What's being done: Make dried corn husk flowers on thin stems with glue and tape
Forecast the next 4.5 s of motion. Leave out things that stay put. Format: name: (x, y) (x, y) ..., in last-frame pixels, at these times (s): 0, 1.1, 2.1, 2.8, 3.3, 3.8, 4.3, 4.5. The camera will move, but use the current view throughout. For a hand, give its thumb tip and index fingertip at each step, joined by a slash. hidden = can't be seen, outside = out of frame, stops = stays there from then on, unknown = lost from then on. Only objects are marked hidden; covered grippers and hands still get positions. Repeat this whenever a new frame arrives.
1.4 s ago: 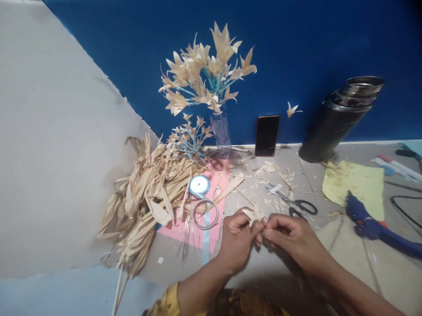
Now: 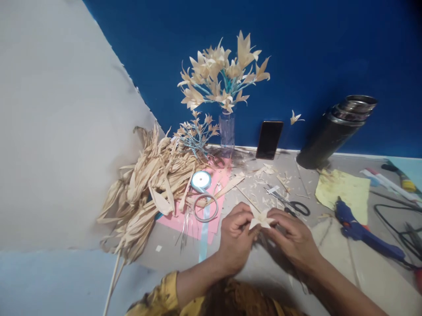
corn husk flower on a thin stem: (260, 219) (248, 213) (253, 218) (254, 219) (259, 224) (252, 211) (254, 186) (264, 183)
left hand: (265, 221)/(259, 235) (266, 219)/(269, 217) (252, 216)/(260, 226) (256, 217)/(263, 221) (255, 222)/(268, 223) (249, 214)/(256, 218) (252, 214)/(259, 212) (252, 216)/(262, 221)
right hand: (264, 223)/(265, 232) (266, 220)/(263, 225) (266, 219)/(259, 222) (269, 217)/(263, 218) (266, 215)/(261, 218) (262, 219)/(258, 222) (263, 216)/(256, 217) (264, 215)/(257, 217)

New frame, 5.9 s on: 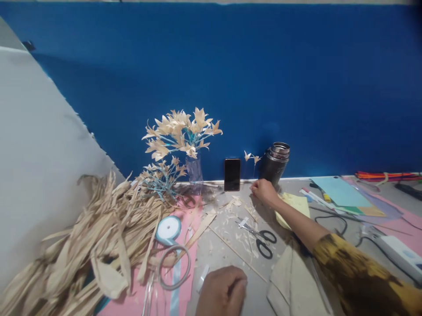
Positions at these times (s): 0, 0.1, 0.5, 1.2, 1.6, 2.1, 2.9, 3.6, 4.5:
corn husk flower on a thin stem: (256, 160) (258, 161) (249, 186) (249, 187) (257, 171) (258, 157) (256, 161) (241, 187) (332, 166)
corn husk flower on a thin stem: (247, 156) (247, 156) (247, 156) (247, 156) (247, 156) (247, 156) (247, 156) (233, 187) (318, 163)
left hand: (238, 282)/(245, 289) (238, 282)/(245, 289) (242, 285)/(249, 295) (242, 289)/(250, 297) (243, 294)/(251, 299) (244, 297)/(252, 301) (246, 299)/(253, 304) (248, 306)/(256, 310) (249, 308)/(258, 315)
right hand: (248, 189)/(250, 186) (248, 190)/(251, 186) (262, 204)/(264, 200) (248, 197)/(251, 194) (254, 187)/(256, 191) (251, 173)/(254, 174) (244, 174)/(248, 170) (240, 185)/(241, 179) (309, 177)/(314, 179)

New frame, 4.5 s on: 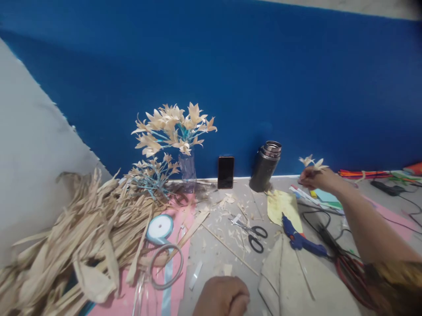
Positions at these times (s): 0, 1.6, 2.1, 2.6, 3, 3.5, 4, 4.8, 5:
corn husk flower on a thin stem: (318, 164) (249, 159) (248, 161) (251, 157) stops
corn husk flower on a thin stem: (307, 162) (241, 157) (247, 159) (250, 155) stops
left hand: (241, 301)/(249, 308) (241, 304)/(249, 308) (241, 304)/(248, 310) (242, 307)/(248, 313) (242, 307)/(248, 312) (242, 305)/(252, 309) stops
right hand: (298, 175)/(303, 177) (236, 174)/(239, 172) (231, 172)/(233, 172) (237, 171)/(239, 170) (236, 177)/(239, 176) (252, 192)/(253, 189) (250, 199)/(253, 195) (247, 194)/(250, 191) (262, 194)/(266, 198)

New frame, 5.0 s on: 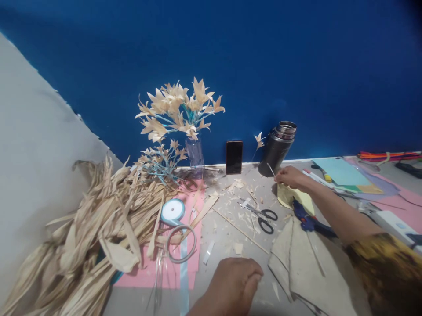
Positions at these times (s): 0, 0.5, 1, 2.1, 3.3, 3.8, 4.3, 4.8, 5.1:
narrow corn husk strip: (271, 169) hidden hidden hidden hidden (269, 219) (265, 235) (273, 235) (276, 231)
left hand: (257, 279)/(265, 285) (244, 246)/(246, 265) (254, 244)/(251, 255) (222, 206)/(228, 206) (220, 248)/(221, 259) (245, 231)/(245, 235) (275, 236)/(271, 247) (279, 251)/(279, 261) (279, 251)/(278, 260)
right hand: (272, 179)/(276, 183) (269, 269)/(272, 272) (265, 273)/(266, 274) (255, 244)/(260, 255) unknown

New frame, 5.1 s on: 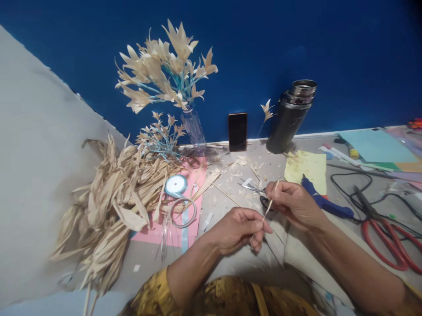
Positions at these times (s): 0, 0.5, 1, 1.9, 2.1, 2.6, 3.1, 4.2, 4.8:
narrow corn husk strip: (269, 206) (266, 211) (257, 224) (278, 193) (283, 185) (267, 198) (259, 193) (254, 204) (253, 204)
left hand: (267, 226)/(269, 233) (271, 228)/(273, 234) (258, 225)/(262, 229) (221, 188)/(225, 189) (238, 197)/(238, 199) (248, 199)/(244, 202) (248, 200)/(244, 204) (256, 209)/(254, 216) (254, 204)/(253, 213)
right hand: (270, 193)/(280, 204) (266, 187)/(270, 198) (267, 193)/(273, 205) (287, 242)/(293, 259) (283, 184)/(285, 198) (267, 187)/(265, 193) (253, 200)/(252, 200) (252, 200)/(255, 209) (252, 201)/(253, 208)

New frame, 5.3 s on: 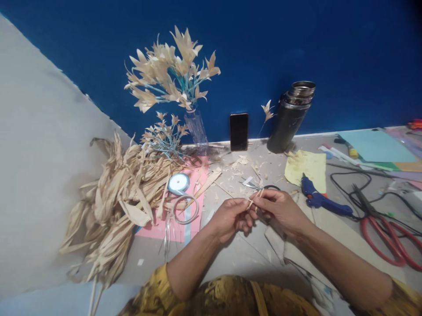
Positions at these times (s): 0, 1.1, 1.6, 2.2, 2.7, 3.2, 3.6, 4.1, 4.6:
narrow corn husk strip: (254, 200) (262, 192) (254, 204) (250, 206) (248, 208) (250, 203) (252, 202) (251, 208) (254, 209)
left hand: (254, 202)/(255, 214) (236, 197)/(234, 184) (255, 209)/(253, 213) (250, 207)/(246, 212) (247, 207)/(248, 214) (256, 209)/(251, 208) (254, 209)/(250, 209) (254, 211)/(250, 213) (254, 210)/(259, 214)
right hand: (251, 197)/(254, 206) (253, 194)/(254, 194) (253, 193)/(252, 196) (257, 202)/(251, 199) (252, 203)/(252, 212) (250, 200)/(248, 203) (254, 197)/(249, 199) (250, 206)/(247, 206) (254, 201)/(252, 204)

